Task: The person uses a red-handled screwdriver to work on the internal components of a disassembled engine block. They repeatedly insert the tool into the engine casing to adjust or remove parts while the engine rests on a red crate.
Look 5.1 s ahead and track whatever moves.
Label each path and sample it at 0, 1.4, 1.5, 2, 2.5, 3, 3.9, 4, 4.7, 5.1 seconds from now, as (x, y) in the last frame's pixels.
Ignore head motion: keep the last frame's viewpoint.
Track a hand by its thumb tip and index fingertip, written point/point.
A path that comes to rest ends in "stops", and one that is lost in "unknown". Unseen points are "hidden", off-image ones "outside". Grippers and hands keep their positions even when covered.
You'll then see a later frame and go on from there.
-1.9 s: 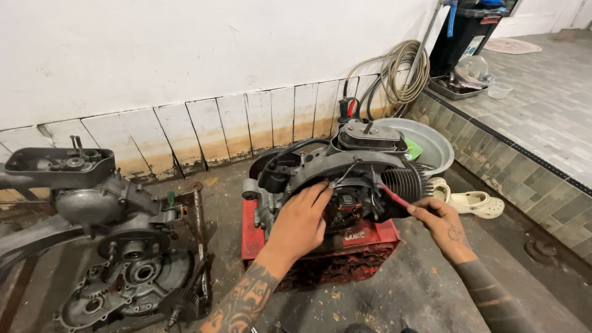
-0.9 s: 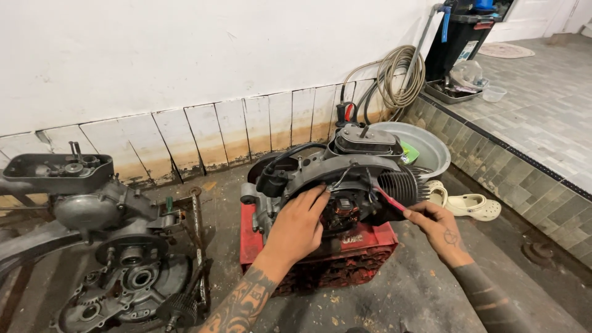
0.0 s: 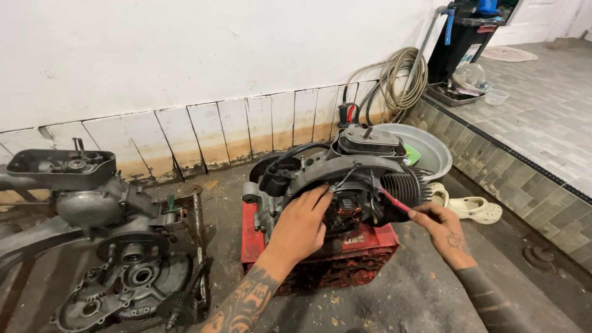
red-handled tool (screwdriver or small brush): (398, 203) (389, 196) (393, 191) (383, 183) (388, 184) (395, 201) (392, 205) (393, 201) stops
right hand: (410, 215)/(412, 213) (390, 204)/(395, 198) (401, 201)/(406, 195) (392, 191)/(395, 182) (401, 195)/(402, 187) (411, 216)/(409, 217) (408, 219)/(405, 217) (410, 215)/(407, 213) stops

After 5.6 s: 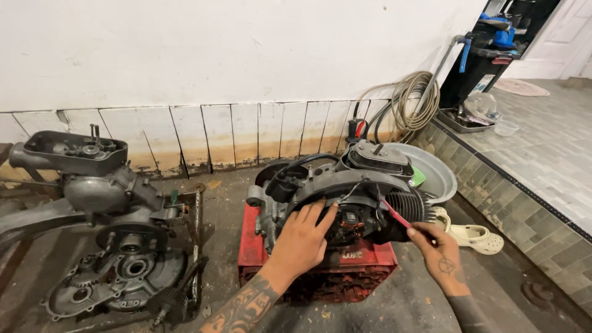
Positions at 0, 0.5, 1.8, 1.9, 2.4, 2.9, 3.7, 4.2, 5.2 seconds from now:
red-handled tool (screwdriver or small brush): (398, 217) (404, 216) (399, 213) (394, 210) (404, 214) (408, 222) (401, 222) (395, 218) (401, 241)
right hand: (411, 234)/(412, 226) (421, 234)/(421, 225) (407, 226)/(411, 216) (403, 223)/(405, 213) (417, 230)/(416, 220) (425, 241)/(422, 234) (414, 238)/(412, 228) (408, 233)/(406, 222) (432, 258)/(426, 253)

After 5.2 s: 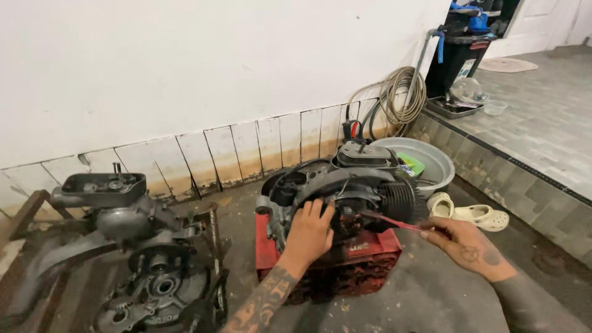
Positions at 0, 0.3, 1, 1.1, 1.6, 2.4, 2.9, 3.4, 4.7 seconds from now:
red-handled tool (screwdriver or small brush): (400, 224) (422, 233) (409, 245) (399, 250) (373, 268) (351, 283) (395, 266) (324, 252) (322, 241)
left hand: (328, 226)/(332, 201) (309, 239)/(319, 209) (293, 267)/(283, 238) (307, 283)/(300, 255) (319, 268)/(311, 253) (329, 261)/(324, 239) (315, 244)/(297, 224) (300, 258)/(298, 232) (308, 269)/(295, 237)
right hand: (426, 235)/(422, 232) (459, 256)/(450, 254) (438, 271)/(426, 259) (429, 283)/(417, 270) (386, 290)/(379, 285) (362, 299)/(360, 302) (411, 279)/(405, 268) (334, 263)/(331, 257) (333, 260)/(328, 253)

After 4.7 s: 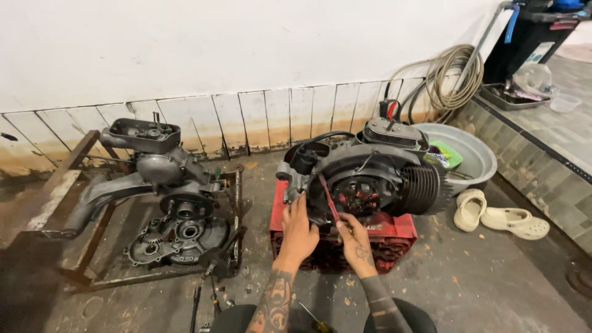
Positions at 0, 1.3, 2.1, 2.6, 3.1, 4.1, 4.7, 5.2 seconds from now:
red-handled tool (screwdriver or small brush): (331, 203) (321, 220) (357, 231) (334, 204) (323, 220) (340, 195) (329, 217) (398, 242)
left hand: (313, 226)/(304, 194) (307, 231)/(300, 198) (319, 232)/(307, 201) (321, 221)/(304, 193) (313, 208)/(304, 183) (309, 217)/(306, 185) (304, 212)/(303, 184) (313, 221)/(308, 196)
right hand: (340, 223)/(336, 216) (327, 235)/(323, 230) (370, 243)/(373, 236) (339, 226)/(336, 219) (331, 239)/(329, 226) (341, 214)/(331, 218) (337, 228)/(336, 230) (407, 244)/(416, 242)

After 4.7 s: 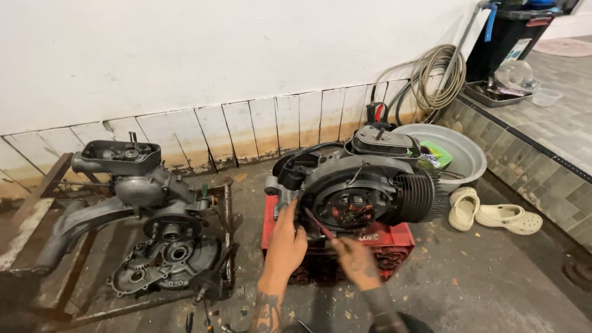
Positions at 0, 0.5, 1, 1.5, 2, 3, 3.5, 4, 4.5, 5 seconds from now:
red-handled tool (screwdriver or small brush): (325, 230) (397, 251) (323, 226) (321, 223) (329, 221) (315, 237) (314, 233) (316, 231) (311, 239) (336, 239)
left hand: (297, 231)/(294, 201) (307, 240)/(301, 212) (310, 252)/(303, 226) (316, 242)/(294, 207) (313, 240)/(296, 206) (306, 243)/(297, 208) (303, 242)/(296, 209) (301, 242)/(294, 210) (305, 241)/(298, 211) (310, 245)/(299, 210)
right hand: (334, 242)/(333, 244) (407, 253)/(416, 250) (331, 240)/(328, 239) (329, 241)/(325, 233) (338, 240)/(331, 236) (322, 256)/(312, 254) (320, 267)/(312, 251) (317, 251)/(311, 247) (315, 263)/(310, 250) (351, 255)/(349, 250)

